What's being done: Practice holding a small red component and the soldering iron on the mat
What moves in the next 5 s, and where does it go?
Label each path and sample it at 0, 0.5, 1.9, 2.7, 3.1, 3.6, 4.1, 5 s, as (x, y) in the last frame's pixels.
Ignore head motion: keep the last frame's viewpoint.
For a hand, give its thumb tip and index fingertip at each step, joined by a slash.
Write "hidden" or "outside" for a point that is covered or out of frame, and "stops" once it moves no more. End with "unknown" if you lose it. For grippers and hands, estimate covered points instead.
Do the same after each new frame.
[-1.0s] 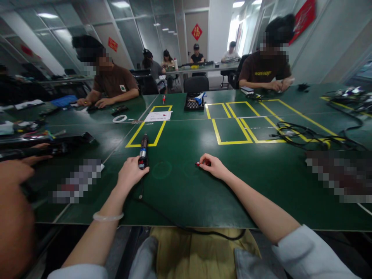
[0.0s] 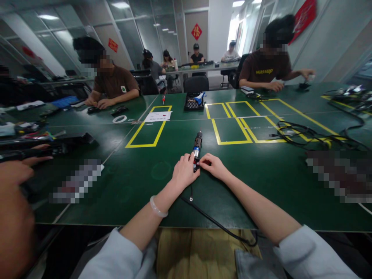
black corded soldering iron tool with blue label: (196, 152) (194, 151) (118, 162) (118, 162) (118, 162) (118, 162) (118, 162) (122, 161)
left hand: (199, 169)/(195, 153) (196, 165)/(191, 151) (144, 163)/(143, 163) (197, 158)/(199, 156) (200, 163)/(198, 165) (199, 166)/(198, 163) (184, 160)/(184, 159) (128, 175)/(119, 167)

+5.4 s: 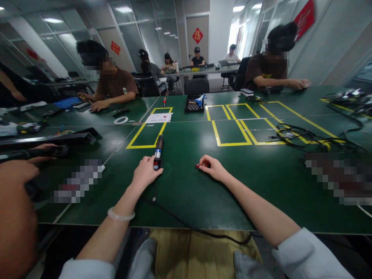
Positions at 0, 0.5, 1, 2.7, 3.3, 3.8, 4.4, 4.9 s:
black corded soldering iron tool with blue label: (158, 153) (196, 153) (197, 153) (121, 161) stops
left hand: (162, 169)/(157, 159) (197, 170)/(194, 157) (198, 168)/(194, 155) (126, 172)/(121, 174) (199, 163)/(200, 158) (196, 162)/(197, 165) (199, 167)/(197, 164) (198, 166)/(198, 165)

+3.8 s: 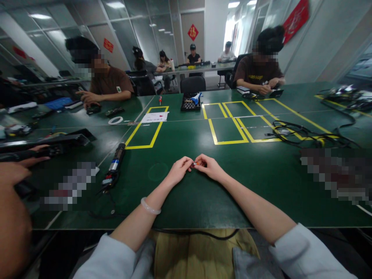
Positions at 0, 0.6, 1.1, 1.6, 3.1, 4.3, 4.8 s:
black corded soldering iron tool with blue label: (115, 164) (115, 164) (115, 164) (115, 164) (189, 154) (156, 160) (115, 164)
left hand: (192, 161)/(194, 164) (195, 167)/(193, 163) (194, 166)/(194, 164) (146, 167)/(144, 158) (193, 171)/(189, 160) (157, 174)/(152, 161) (119, 177)/(111, 168)

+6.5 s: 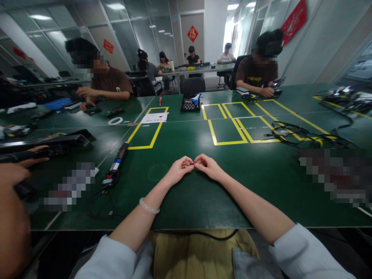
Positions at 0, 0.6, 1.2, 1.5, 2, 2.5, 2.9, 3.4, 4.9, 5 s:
black corded soldering iron tool with blue label: (116, 164) (116, 164) (117, 165) (126, 162) (176, 153) (190, 154) (189, 153) (151, 159) (115, 164) (115, 164)
left hand: (195, 167)/(193, 165) (189, 164)/(190, 163) (121, 179)/(111, 170) (132, 176)/(123, 168) (181, 170)/(174, 160) (194, 171)/(189, 159) (194, 166)/(187, 154) (154, 171)/(147, 160) (195, 163)/(196, 159) (194, 164)/(196, 159)

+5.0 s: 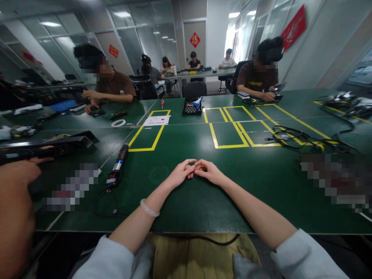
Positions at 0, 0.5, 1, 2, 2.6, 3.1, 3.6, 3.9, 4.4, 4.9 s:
black corded soldering iron tool with blue label: (118, 165) (118, 165) (118, 165) (119, 164) (155, 158) (192, 157) (193, 157) (194, 156) (169, 160) (121, 164)
left hand: (196, 167)/(197, 162) (195, 167)/(195, 168) (195, 170)/(194, 168) (123, 178)/(114, 170) (158, 173)/(152, 161) (192, 175)/(190, 159) (194, 175)/(191, 159) (196, 171)/(191, 157) (168, 175)/(164, 161) (124, 176)/(116, 167)

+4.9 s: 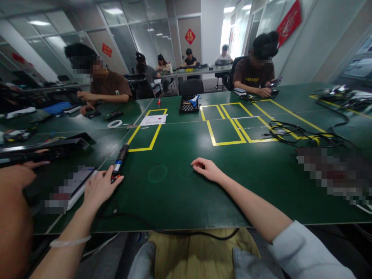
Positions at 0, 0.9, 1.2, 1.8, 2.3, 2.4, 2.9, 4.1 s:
left hand: (122, 176)/(113, 168) (190, 162)/(192, 157) (195, 164)/(196, 159) (195, 166)/(194, 167) (196, 168)/(193, 165) (195, 168)/(193, 165) (195, 168)/(193, 165) (122, 178)/(112, 173)

